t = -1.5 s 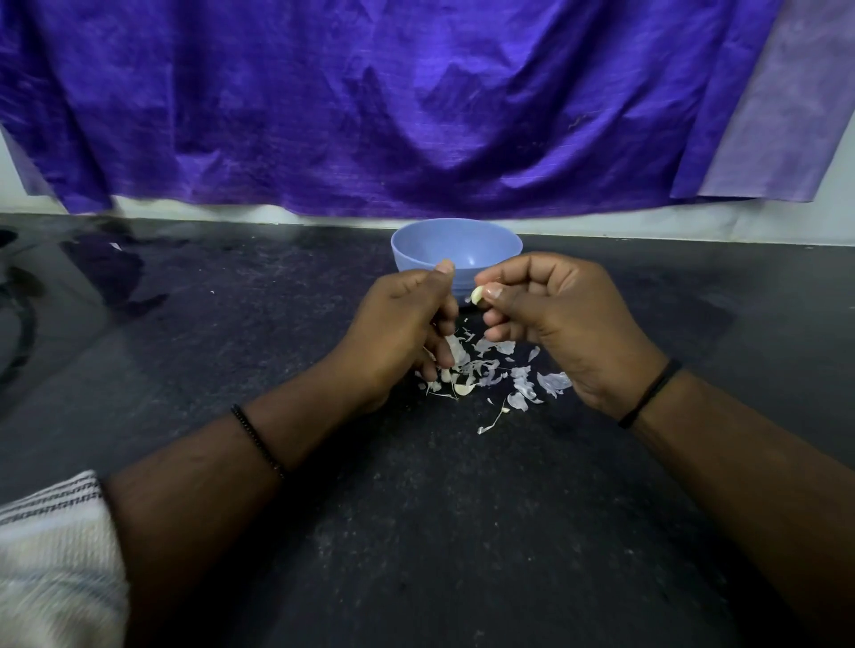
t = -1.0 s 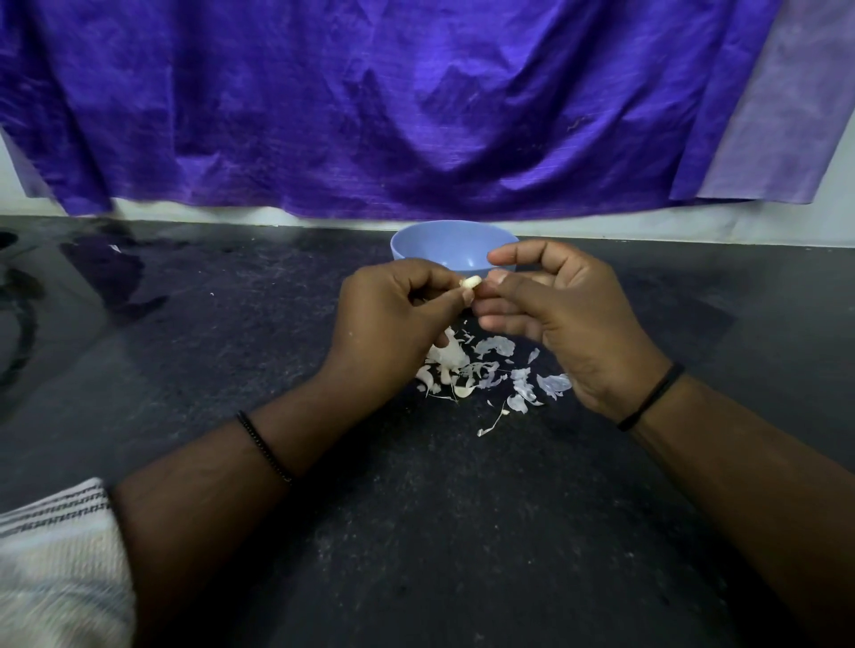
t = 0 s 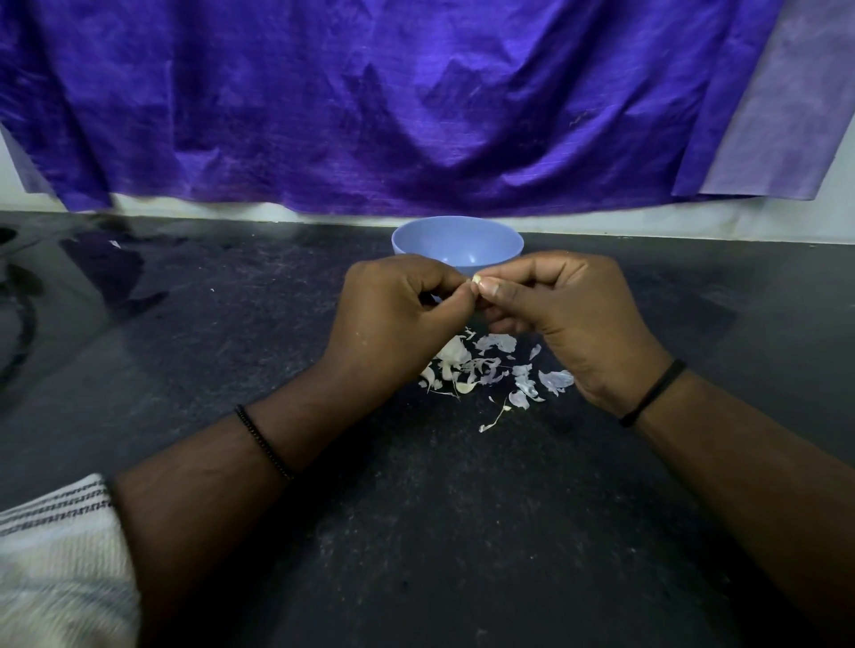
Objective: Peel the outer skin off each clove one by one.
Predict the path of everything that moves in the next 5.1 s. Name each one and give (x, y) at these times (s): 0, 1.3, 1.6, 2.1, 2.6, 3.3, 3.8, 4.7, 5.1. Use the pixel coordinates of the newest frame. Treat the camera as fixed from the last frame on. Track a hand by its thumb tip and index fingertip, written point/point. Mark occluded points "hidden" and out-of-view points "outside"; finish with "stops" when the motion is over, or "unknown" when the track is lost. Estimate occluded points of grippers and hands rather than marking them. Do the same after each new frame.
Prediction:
small pale garlic clove: (476, 281) (498, 270) (496, 232) hidden hidden hidden hidden hidden hidden
thin curved garlic clove: (465, 386) (465, 386) (465, 386) (465, 386) (465, 386) (465, 386) (465, 386) (490, 313) (483, 313)
large papery garlic husk: (453, 351) (453, 351) (453, 351) (453, 351) (453, 351) (482, 314) stops
left hand: (473, 281)/(480, 290) (460, 320)/(447, 336) (475, 334)/(441, 340) (452, 304)/(458, 313) (415, 277)/(427, 276) (434, 292)/(427, 306) (431, 295)/(431, 288) (483, 313)/(481, 312) (475, 312)/(475, 314)
right hand: (483, 290)/(478, 282) (498, 282)/(504, 272) (496, 235)/(497, 224) (485, 222)/(472, 219) (500, 329)/(485, 323) (513, 310)/(509, 317) (457, 366)/(455, 364) (485, 320)/(489, 308) (486, 312)/(492, 306)

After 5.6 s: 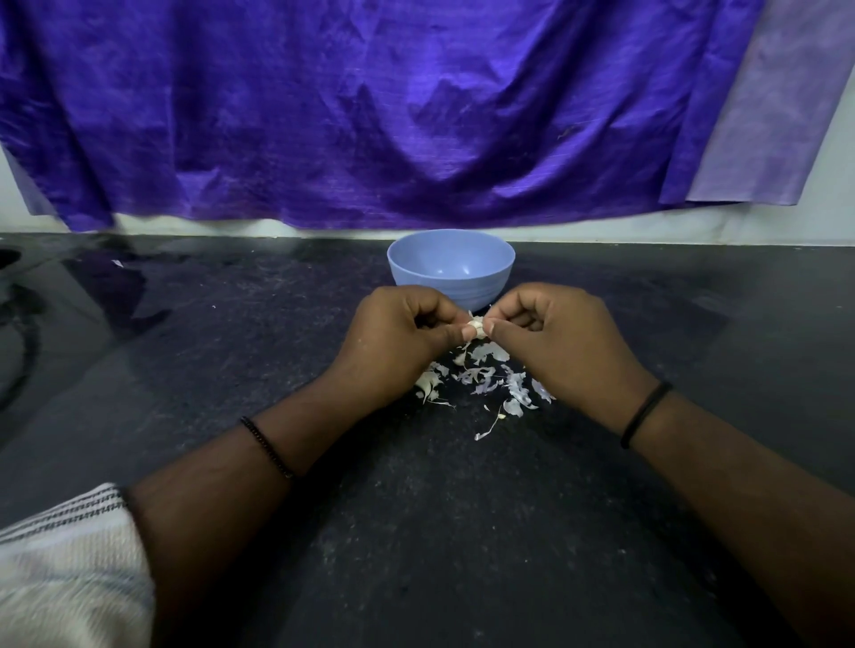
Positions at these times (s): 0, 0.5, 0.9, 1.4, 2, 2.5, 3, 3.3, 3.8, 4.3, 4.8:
left hand: (471, 332)/(469, 326) (471, 329)/(471, 324) (466, 324)/(473, 321) (459, 309)/(462, 323) (463, 305)/(470, 331) (464, 310)/(468, 320) (468, 312)/(471, 323) (462, 314)/(468, 326) (458, 320)/(462, 327) (459, 314)/(457, 322) (456, 312)/(460, 322)
right hand: (483, 322)/(487, 326) (478, 327)/(482, 336) (484, 325)/(484, 330) (478, 338)/(495, 336) (468, 320)/(475, 320) (477, 317)/(477, 313) (476, 319)/(477, 315) (480, 320)/(476, 315) (474, 320)/(472, 314) (469, 318)/(467, 311) (483, 314)/(476, 308)

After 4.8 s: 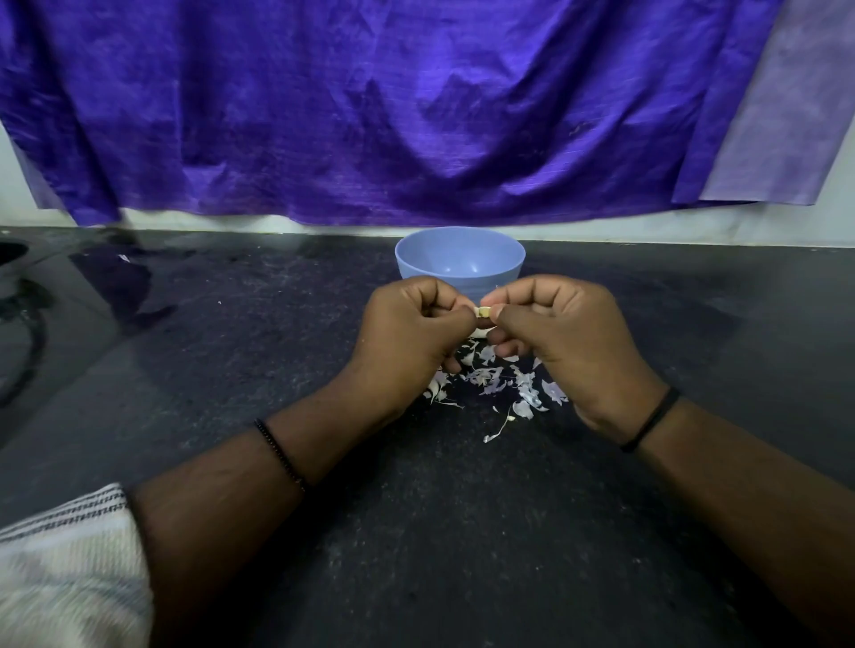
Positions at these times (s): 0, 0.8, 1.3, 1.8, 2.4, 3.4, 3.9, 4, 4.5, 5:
thin curved garlic clove: (484, 313) (480, 309) (488, 315) (484, 312) (487, 315) (507, 260) hidden hidden hidden hidden
left hand: (466, 311)/(469, 321) (459, 310)/(467, 319) (480, 315)/(478, 317) (470, 313)/(476, 319) (476, 315)/(483, 319) (470, 344)/(464, 351) (460, 313)/(454, 326) (465, 310)/(445, 328) (450, 308)/(446, 309) (413, 290)/(411, 304)
right hand: (493, 313)/(486, 307) (488, 316)/(476, 313) (490, 316)/(493, 304) (488, 312)/(492, 299) (489, 315)/(489, 314) (503, 253)/(515, 253) (482, 215)/(479, 217) (480, 228)/(497, 259) (457, 326)/(470, 341) (436, 343)/(460, 356)

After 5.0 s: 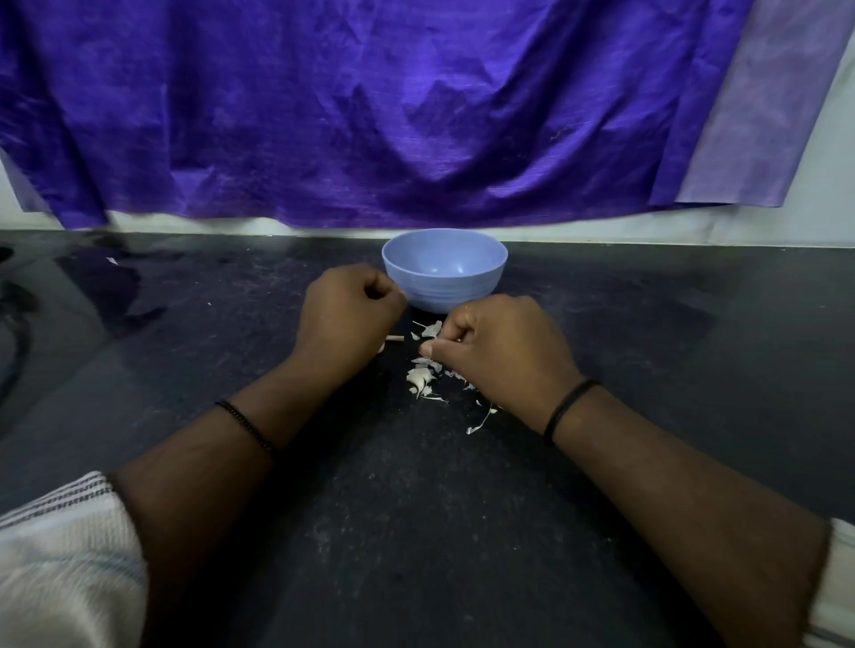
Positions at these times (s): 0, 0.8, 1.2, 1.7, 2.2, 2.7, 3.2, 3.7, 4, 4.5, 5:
white garlic clove: (419, 377) (441, 337) (453, 309) (455, 316) (445, 302) (445, 304) (448, 301) (443, 291) (447, 292) (448, 304) (451, 287)
left hand: (398, 289)/(397, 303) (380, 278)/(381, 313) (450, 309)/(444, 308) (448, 313)/(450, 318) (433, 302)/(438, 314) (434, 307)/(442, 313) (441, 305)/(447, 316) (435, 295)/(443, 309) (435, 299)/(443, 306) (437, 302)/(440, 320) (440, 294)/(441, 306)
right hand: (421, 340)/(444, 353) (444, 337)/(447, 338) (452, 312)/(453, 304) (455, 314)/(463, 326) (474, 298)/(467, 305) (445, 317)/(451, 302) (451, 298)/(451, 295) (456, 290)/(451, 296) (461, 292)/(454, 292) (458, 301)/(454, 302) (460, 289)/(453, 293)

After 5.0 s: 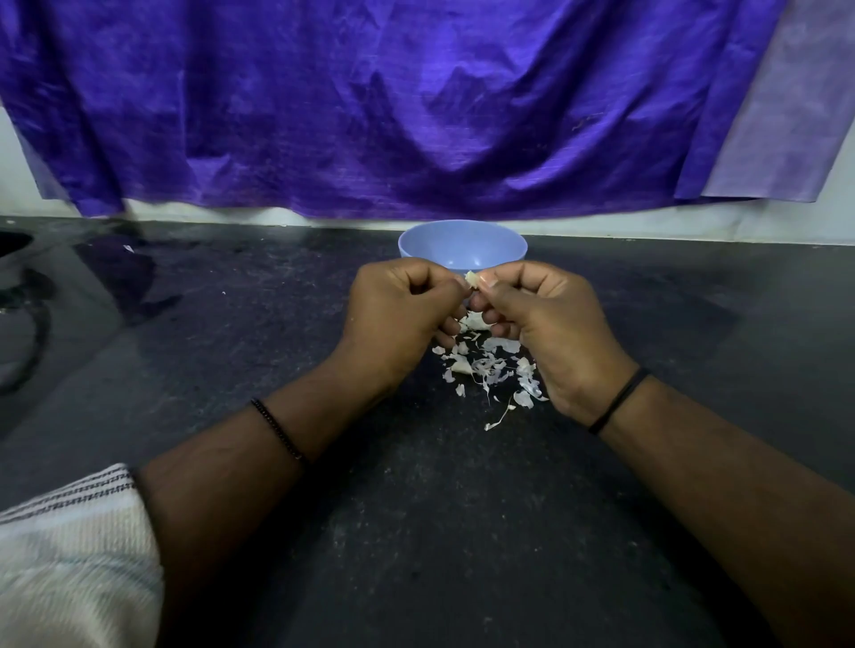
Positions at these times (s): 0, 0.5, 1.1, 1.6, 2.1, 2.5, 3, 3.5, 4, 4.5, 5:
left hand: (459, 286)/(460, 299) (454, 275)/(444, 308) (470, 291)/(477, 290) (459, 288)/(467, 299) (461, 289)/(469, 301) (466, 293)/(472, 307) (460, 290)/(466, 301) (458, 292)/(465, 303) (466, 296)/(469, 310) (466, 297)/(468, 297) (461, 286)/(470, 293)
right hand: (480, 282)/(473, 285) (486, 269)/(468, 285) (493, 263)/(477, 300) (483, 290)/(478, 288) (477, 286)/(477, 283) (476, 288)/(476, 289) (483, 288)/(474, 287) stops

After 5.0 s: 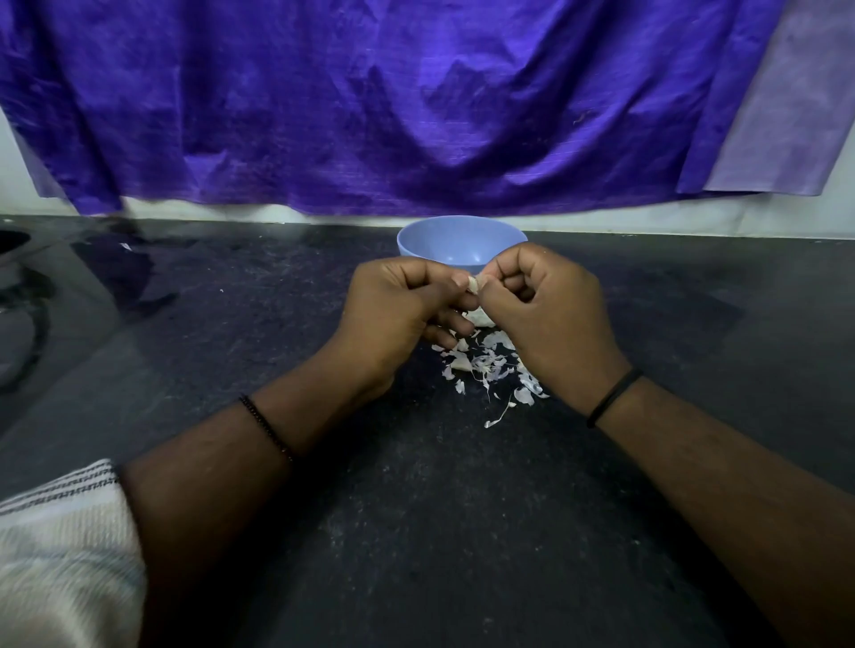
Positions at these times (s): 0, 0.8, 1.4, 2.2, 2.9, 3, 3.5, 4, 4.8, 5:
white garlic clove: (472, 283) (470, 283) (471, 291) (469, 293) (471, 292) (475, 288) (467, 283) (468, 276) (467, 303) (473, 302)
left hand: (460, 282)/(469, 289) (455, 275)/(457, 297) (463, 288)/(463, 295) (463, 285)/(463, 301) (462, 285)/(470, 303) (466, 289)/(475, 301) (466, 292)/(472, 302) (469, 288)/(469, 299) (471, 314)/(460, 316) (473, 312)/(461, 316)
right hand: (482, 281)/(483, 289) (473, 281)/(470, 288) (469, 296)/(474, 318) (469, 296)/(470, 313) (480, 296)/(479, 307) (482, 293)/(485, 307) (485, 291)/(487, 303) (479, 286)/(471, 284) (466, 302)/(466, 307) (476, 296)/(473, 302)

